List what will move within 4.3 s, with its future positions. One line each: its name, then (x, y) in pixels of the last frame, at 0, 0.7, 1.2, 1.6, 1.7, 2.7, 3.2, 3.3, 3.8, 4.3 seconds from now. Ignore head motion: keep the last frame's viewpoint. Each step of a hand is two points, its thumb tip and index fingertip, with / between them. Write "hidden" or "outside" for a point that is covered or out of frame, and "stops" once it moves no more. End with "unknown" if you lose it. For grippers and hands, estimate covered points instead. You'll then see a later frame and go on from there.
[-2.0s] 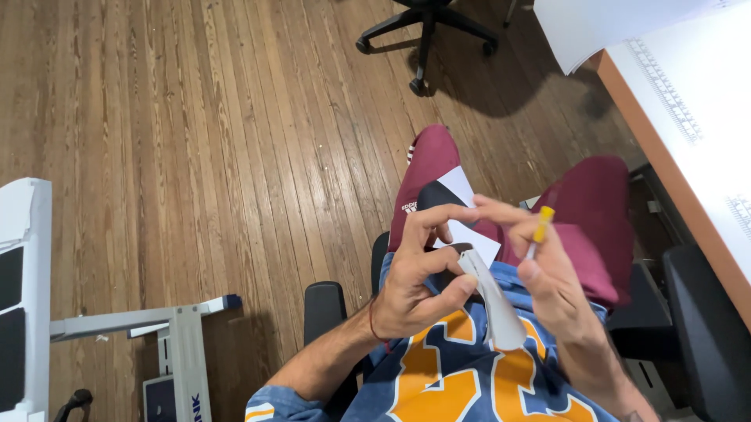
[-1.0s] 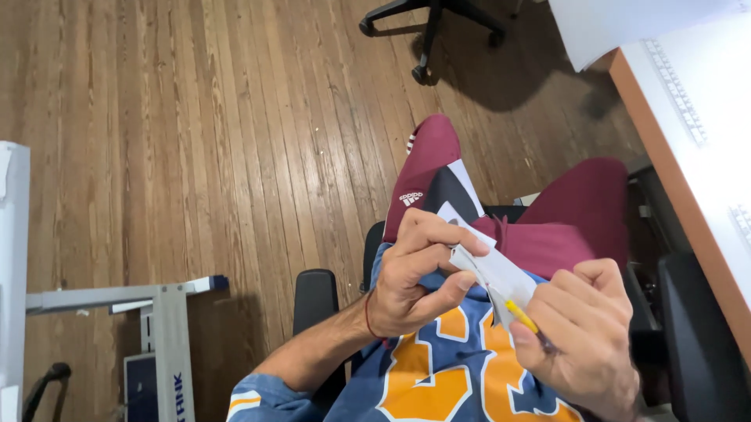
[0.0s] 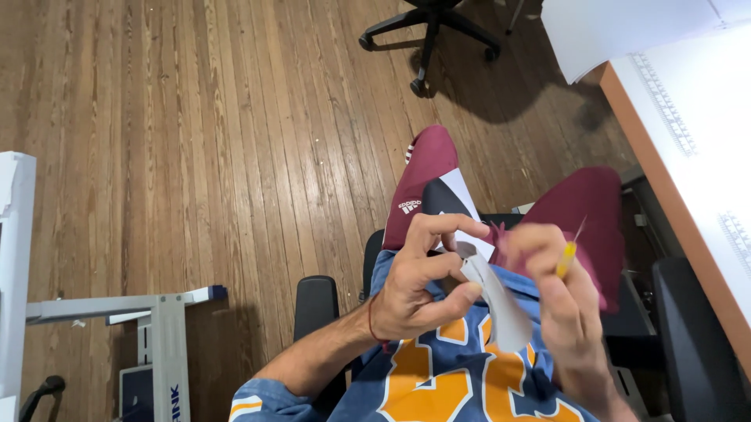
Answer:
yellow-handled seam ripper: (567, 258) (567, 231) (551, 234) (536, 210) (555, 227) (483, 280) (554, 271) (553, 250) (553, 228) (591, 226)
white and black sewn fabric piece: (487, 281) (486, 289) (493, 298) (491, 282) (486, 269) (472, 244) (474, 258) (479, 272) (492, 291) (490, 261)
left hand: (476, 285)/(466, 293) (477, 268)/(475, 279) (489, 292)/(474, 298) (474, 289)/(471, 291) (460, 263)/(462, 273) (463, 266)/(455, 267) (454, 262)/(451, 269) (466, 274)/(459, 285) (479, 276)/(468, 288) (492, 294)/(478, 257)
right hand: (548, 279)/(538, 289) (504, 272)/(537, 265) (498, 283)/(531, 273) (507, 250)/(520, 243) (558, 240)/(529, 258) (493, 289)/(491, 300) (539, 282)/(527, 301) (530, 279)/(521, 275) (492, 276)/(526, 260) (511, 246)/(555, 246)

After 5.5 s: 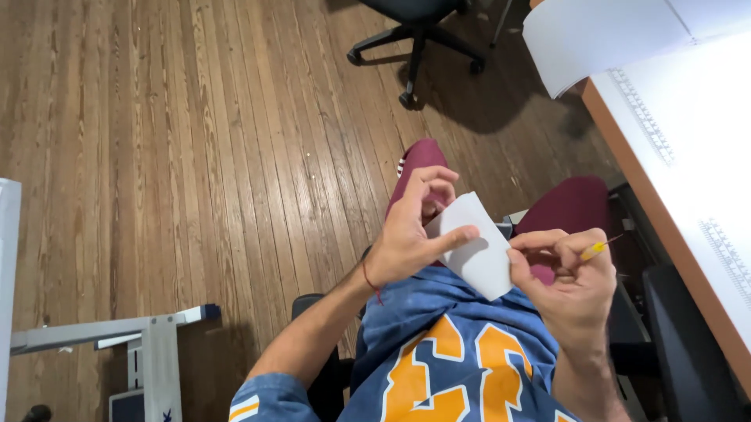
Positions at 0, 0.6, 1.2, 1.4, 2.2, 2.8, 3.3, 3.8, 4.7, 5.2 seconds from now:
yellow-handled seam ripper: (594, 251) (605, 299) (563, 252) (579, 234) (543, 230) (509, 328) (503, 307) (501, 296) (496, 286) (557, 259)
white and black sewn fabric piece: (474, 246) (497, 236) (466, 273) (466, 274) (464, 287) (446, 266) (441, 261) (444, 261) (452, 263) (463, 267)
left hand: (477, 232)/(454, 179) (481, 247)/(467, 207) (497, 244)/(476, 248) (489, 260)/(474, 251) (488, 330)/(481, 312) (468, 290)/(462, 276) (473, 277)/(467, 255) (475, 278)/(469, 259) (476, 282)/(461, 270) (482, 281)/(470, 290)
right hand: (509, 256)/(564, 266) (534, 250)/(585, 282) (493, 237)/(539, 266) (496, 248)/(548, 254) (493, 302)/(526, 269) (517, 340)/(547, 366) (511, 315)/(545, 352) (515, 303)/(531, 347) (514, 287)/(527, 335) (492, 285)/(536, 275)

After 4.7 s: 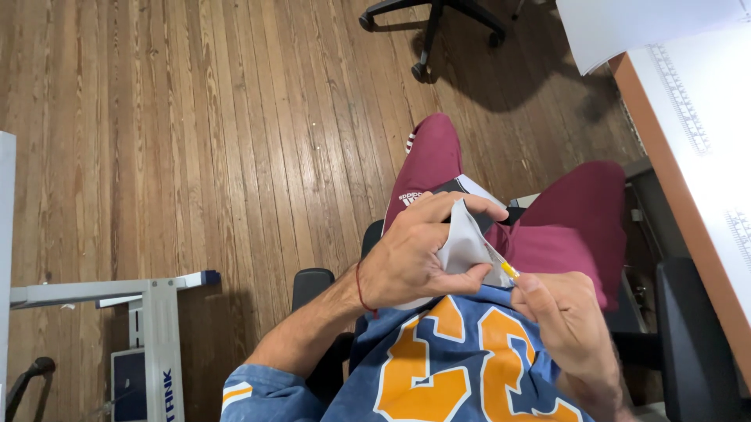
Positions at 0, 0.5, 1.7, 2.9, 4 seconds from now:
yellow-handled seam ripper: (509, 271) (580, 247) (547, 314) (519, 290) (513, 271)
left hand: (492, 267)/(477, 254) (501, 267)/(485, 275) (490, 275)/(469, 275) (496, 273)/(477, 272) (487, 263)/(470, 261)
right hand: (530, 274)/(538, 322) (508, 270)/(555, 263) (542, 324)/(556, 328) (530, 307)/(545, 334) (533, 287)/(533, 307)

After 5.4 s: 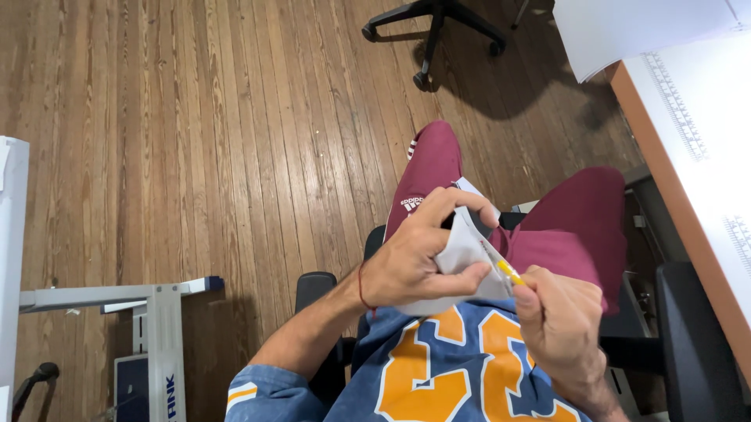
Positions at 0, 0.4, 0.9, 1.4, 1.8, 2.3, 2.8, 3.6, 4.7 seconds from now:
yellow-handled seam ripper: (509, 272) (511, 267) (558, 263) (548, 296) (551, 290) (545, 281) (527, 307) (508, 287) (513, 275)
white and black sewn fabric piece: (466, 250) (471, 243) (472, 257) (486, 262) (488, 262) (485, 276) (473, 269) (469, 259) (472, 260)
left hand: (489, 267)/(472, 266) (485, 252)/(463, 255) (489, 273)/(456, 277) (511, 276)/(502, 270) (507, 272)/(509, 269) (497, 288)/(489, 295) (483, 276)/(468, 282) (486, 268)/(475, 275) (485, 264)/(460, 274)
right hand: (521, 294)/(521, 301) (530, 280)/(527, 299) (553, 273)/(541, 263) (518, 265)/(519, 265) (520, 263)/(519, 262) (526, 283)/(542, 267) (527, 318)/(538, 298) (506, 298)/(522, 283) (524, 291)/(512, 257)

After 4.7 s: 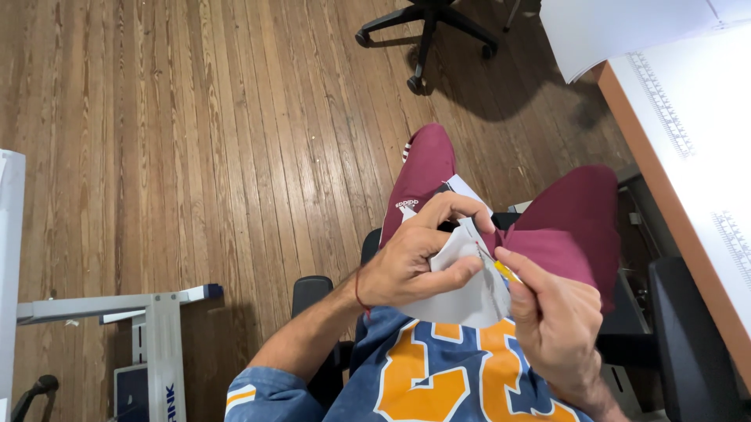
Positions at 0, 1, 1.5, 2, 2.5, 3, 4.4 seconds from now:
yellow-handled seam ripper: (506, 272) (505, 271) (502, 270) (563, 247) (538, 266) (527, 270) (534, 286)
white and black sewn fabric piece: (464, 258) (462, 257) (466, 252) (470, 257) (479, 260) (469, 258) (463, 241)
left hand: (476, 261)/(453, 272) (474, 263)/(470, 275) (482, 258)/(478, 269) (480, 264)/(465, 277) (489, 271)/(492, 270) (488, 263)/(481, 248) (466, 221)/(456, 212)
right hand: (516, 287)/(504, 255) (522, 281)/(499, 246) (502, 285)/(502, 242) (566, 255)/(549, 253) (510, 257)/(513, 275) (503, 257)/(506, 273) (507, 260)/(501, 243)

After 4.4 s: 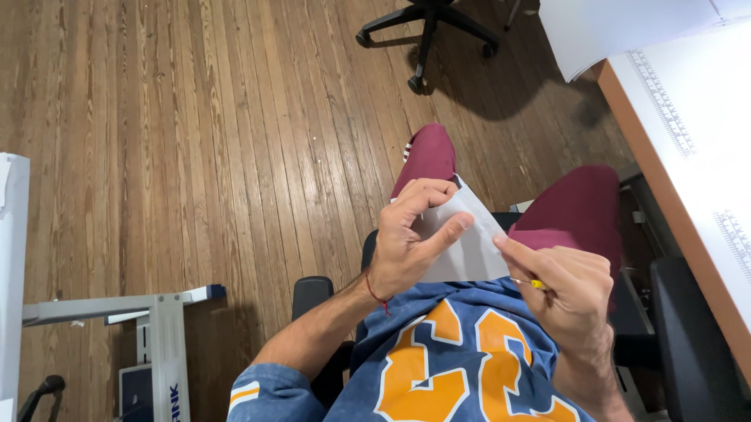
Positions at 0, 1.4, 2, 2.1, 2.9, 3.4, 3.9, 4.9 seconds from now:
yellow-handled seam ripper: (536, 284) outside outside outside outside outside outside outside
white and black sewn fabric piece: (465, 238) (462, 203) (485, 203) (483, 201) (478, 192) (453, 206) (471, 182) (471, 182)
left hand: (468, 219)/(457, 209) (463, 191)/(457, 196) (499, 208)/(484, 212) (491, 194)/(479, 209) (498, 185)/(477, 198) (416, 193)/(414, 192) outside outside
right hand: (509, 258)/(503, 240) outside outside outside outside outside outside outside

